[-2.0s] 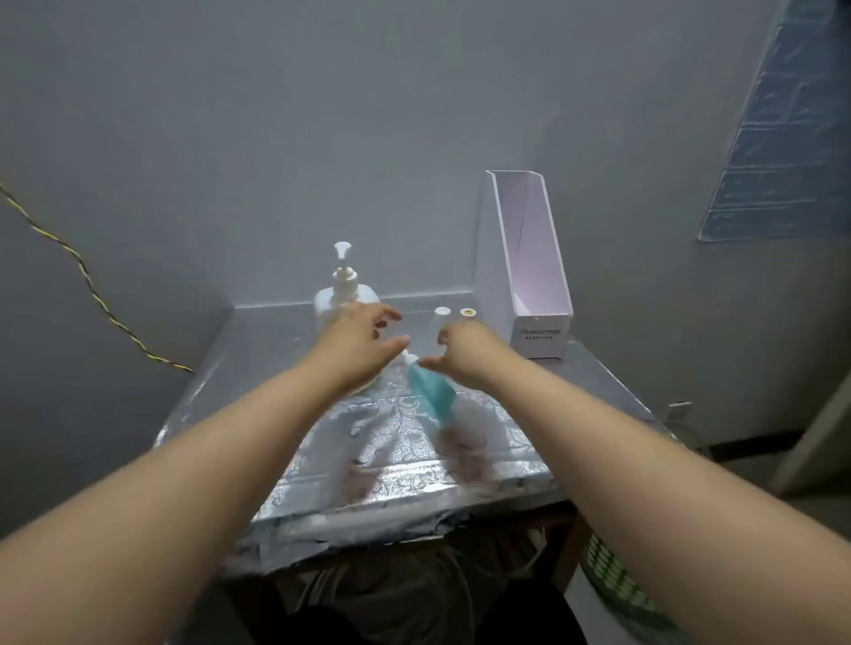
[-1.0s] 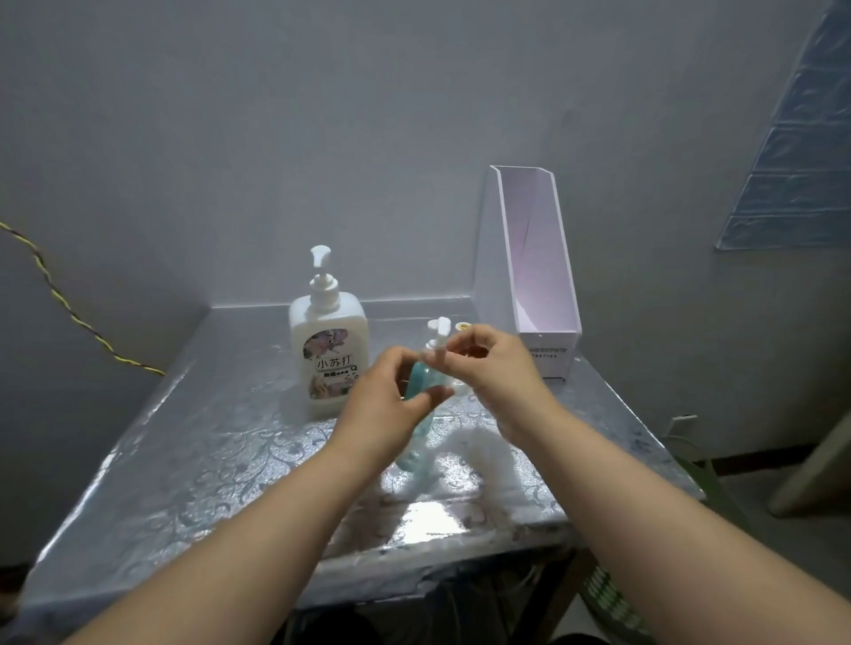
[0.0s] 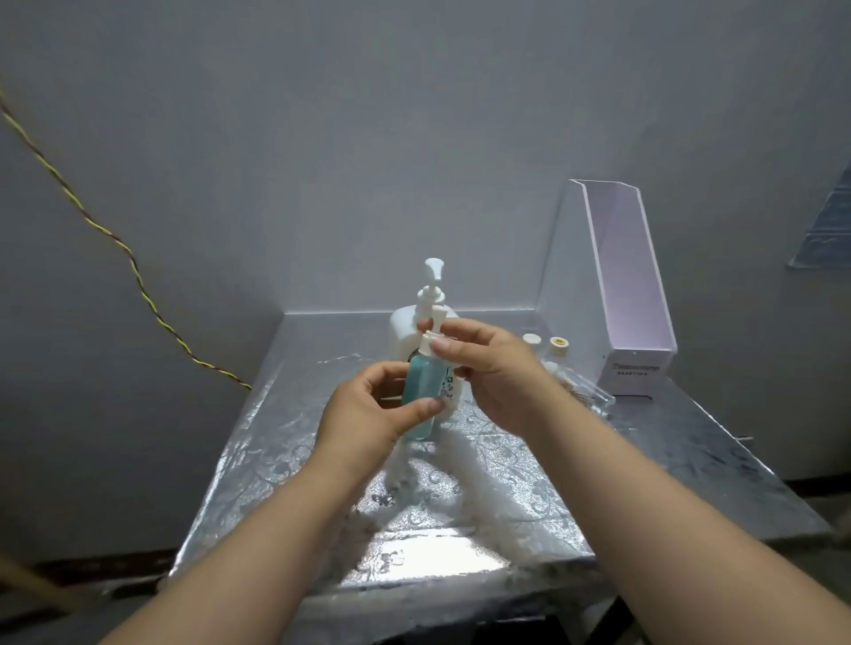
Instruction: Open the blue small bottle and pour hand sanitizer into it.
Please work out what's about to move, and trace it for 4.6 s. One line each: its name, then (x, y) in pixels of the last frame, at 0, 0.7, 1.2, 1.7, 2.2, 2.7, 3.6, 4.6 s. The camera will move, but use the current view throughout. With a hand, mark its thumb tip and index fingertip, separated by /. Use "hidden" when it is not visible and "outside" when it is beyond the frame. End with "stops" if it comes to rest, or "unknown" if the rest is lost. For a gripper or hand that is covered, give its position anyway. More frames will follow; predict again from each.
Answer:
small blue bottle: (423, 392) (480, 381) (484, 383) (480, 393) (467, 402) (448, 386) (391, 333) (377, 305)
white pump cap with tube: (433, 335) (497, 324) (499, 331) (493, 338) (528, 290) (512, 329) (493, 408) (493, 408)
left hand: (449, 410)/(428, 375) (508, 402)/(473, 364) (510, 405)/(477, 372) (509, 411)/(476, 378) (495, 420)/(464, 384) (469, 404)/(441, 368) (412, 349)/(392, 321) (401, 321)/(376, 286)
right hand: (424, 342)/(420, 329) (477, 332)/(492, 329) (478, 341)/(484, 342) (477, 352)/(475, 341) (513, 294)/(529, 291) (492, 334)/(502, 340) (476, 297)/(481, 304) (404, 212)/(418, 237)

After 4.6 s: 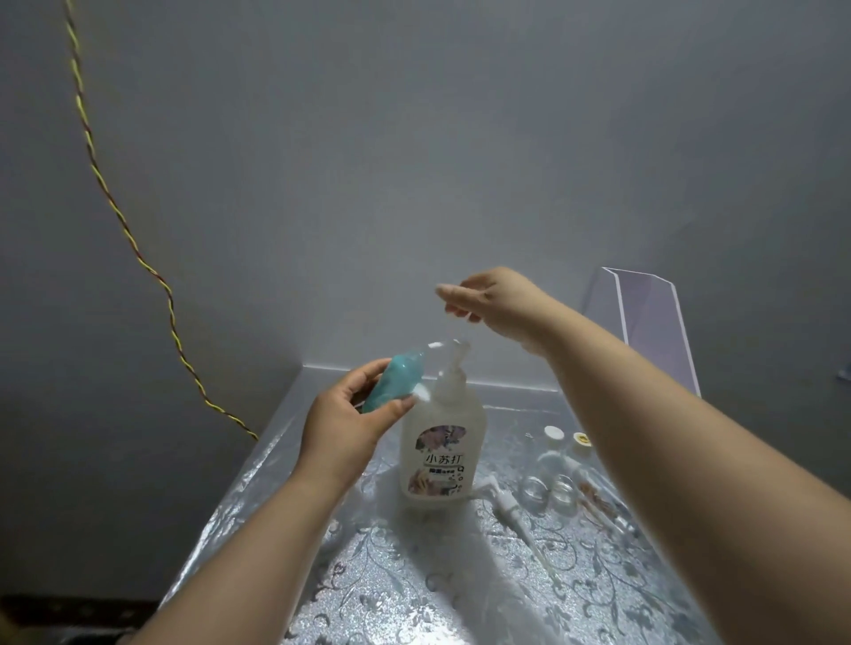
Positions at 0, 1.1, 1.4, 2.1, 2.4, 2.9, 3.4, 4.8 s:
left hand: (417, 399)/(397, 359) (401, 415)/(383, 376) (393, 415)/(378, 376) (392, 420)/(379, 385) (396, 420)/(384, 386) (391, 421)/(380, 390) (392, 416)/(381, 388) (391, 414)/(378, 385)
right hand: (434, 290)/(445, 314) (457, 352)/(425, 356) (458, 358)/(428, 361) (453, 360)/(422, 359) (426, 332)/(419, 337) (435, 355)/(422, 355) (437, 338)/(425, 342) (432, 332)/(426, 336)

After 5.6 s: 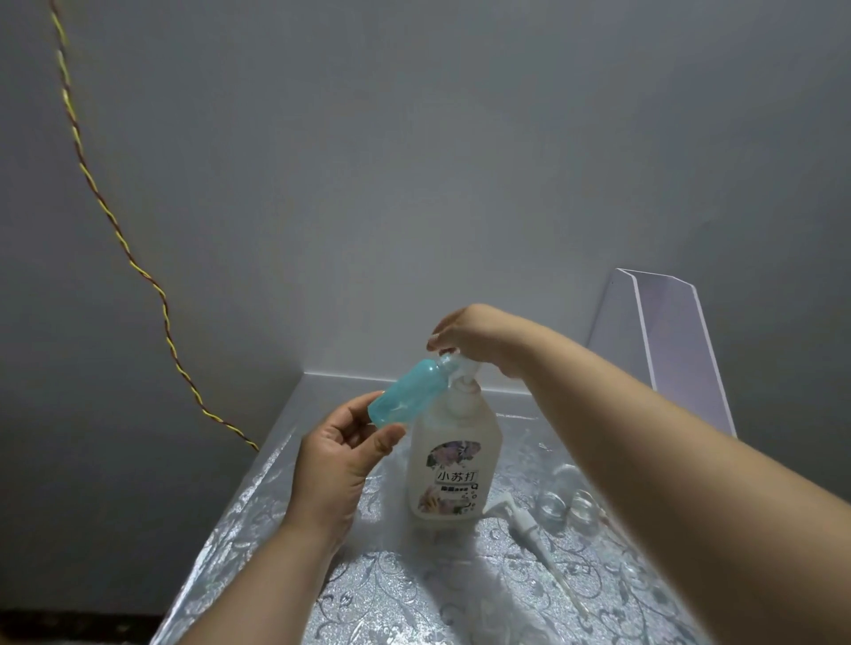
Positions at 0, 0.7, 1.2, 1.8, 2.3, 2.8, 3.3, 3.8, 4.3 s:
left hand: (412, 434)/(391, 397) (401, 435)/(387, 395) (400, 435)/(386, 396) (405, 426)/(390, 398) (397, 425)/(388, 396) (394, 425)/(385, 394) (403, 416)/(386, 390) (396, 424)/(386, 392) (396, 422)/(386, 394)
right hand: (436, 343)/(434, 345) (438, 343)/(436, 346) (462, 371)/(436, 369) (469, 367)/(430, 370) (444, 343)/(435, 345) (443, 366)/(430, 366) (448, 349)/(433, 352) (453, 354)/(439, 357) (462, 353)/(444, 359)

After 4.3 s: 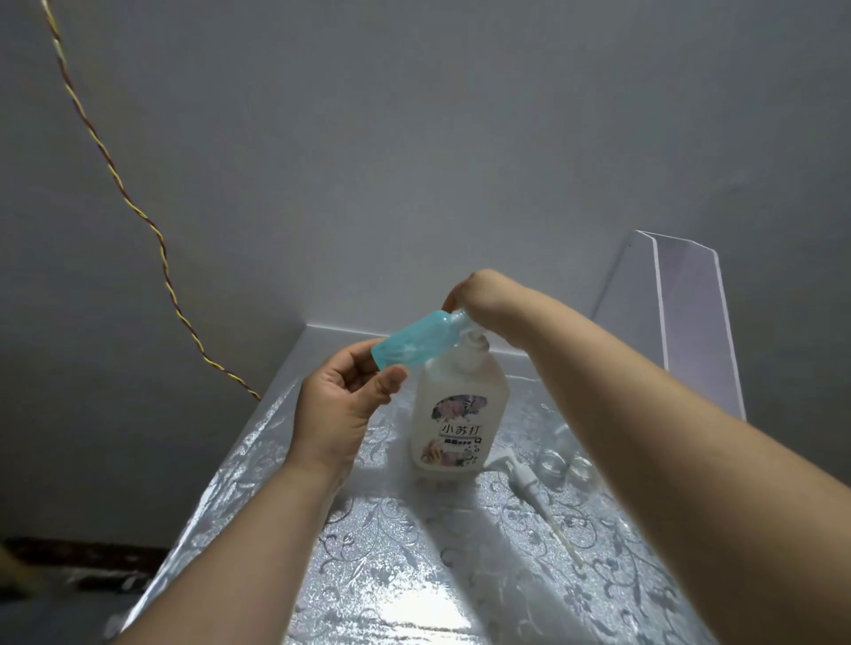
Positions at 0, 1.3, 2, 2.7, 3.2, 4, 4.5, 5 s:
right hand: (472, 310)/(453, 315) (459, 291)/(449, 291) (464, 318)/(446, 314) (480, 328)/(449, 321) (469, 305)/(451, 311) (468, 307)/(452, 312) (458, 312)/(451, 315) (470, 311)/(456, 310)

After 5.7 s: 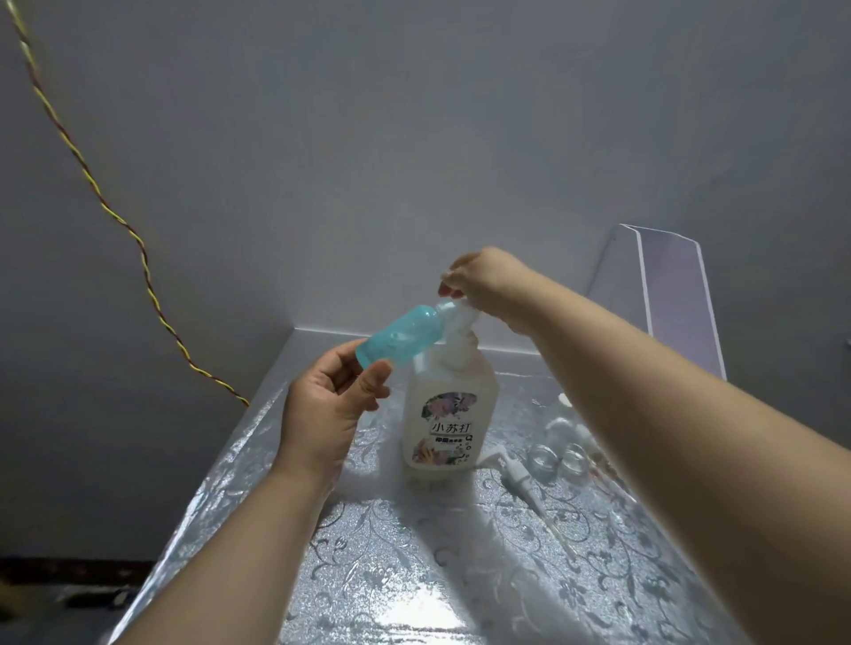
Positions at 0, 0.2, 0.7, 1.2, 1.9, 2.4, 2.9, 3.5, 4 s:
right hand: (452, 281)/(444, 291) (458, 314)/(444, 308) (434, 280)/(442, 304) (453, 305)/(446, 308) (457, 299)/(453, 305) (453, 309)/(444, 315) (443, 303)/(436, 309) (438, 256)/(440, 283) (440, 310)/(429, 317)

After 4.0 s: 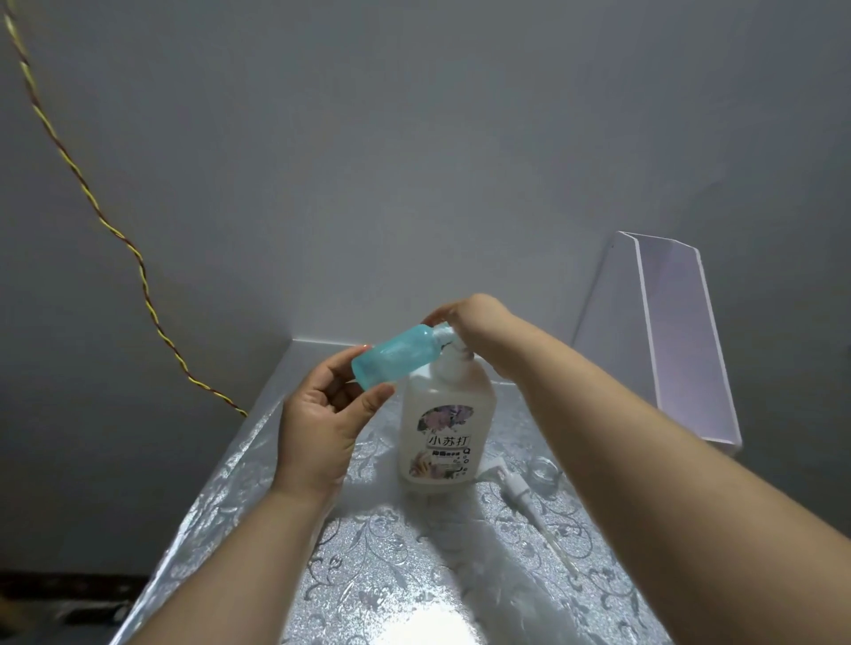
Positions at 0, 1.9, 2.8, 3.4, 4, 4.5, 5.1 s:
right hand: (437, 322)/(426, 328) (447, 322)/(438, 325) (456, 330)/(438, 317) (464, 314)/(449, 318) (457, 311)/(451, 312) (464, 332)/(446, 323) (454, 277)/(445, 276)

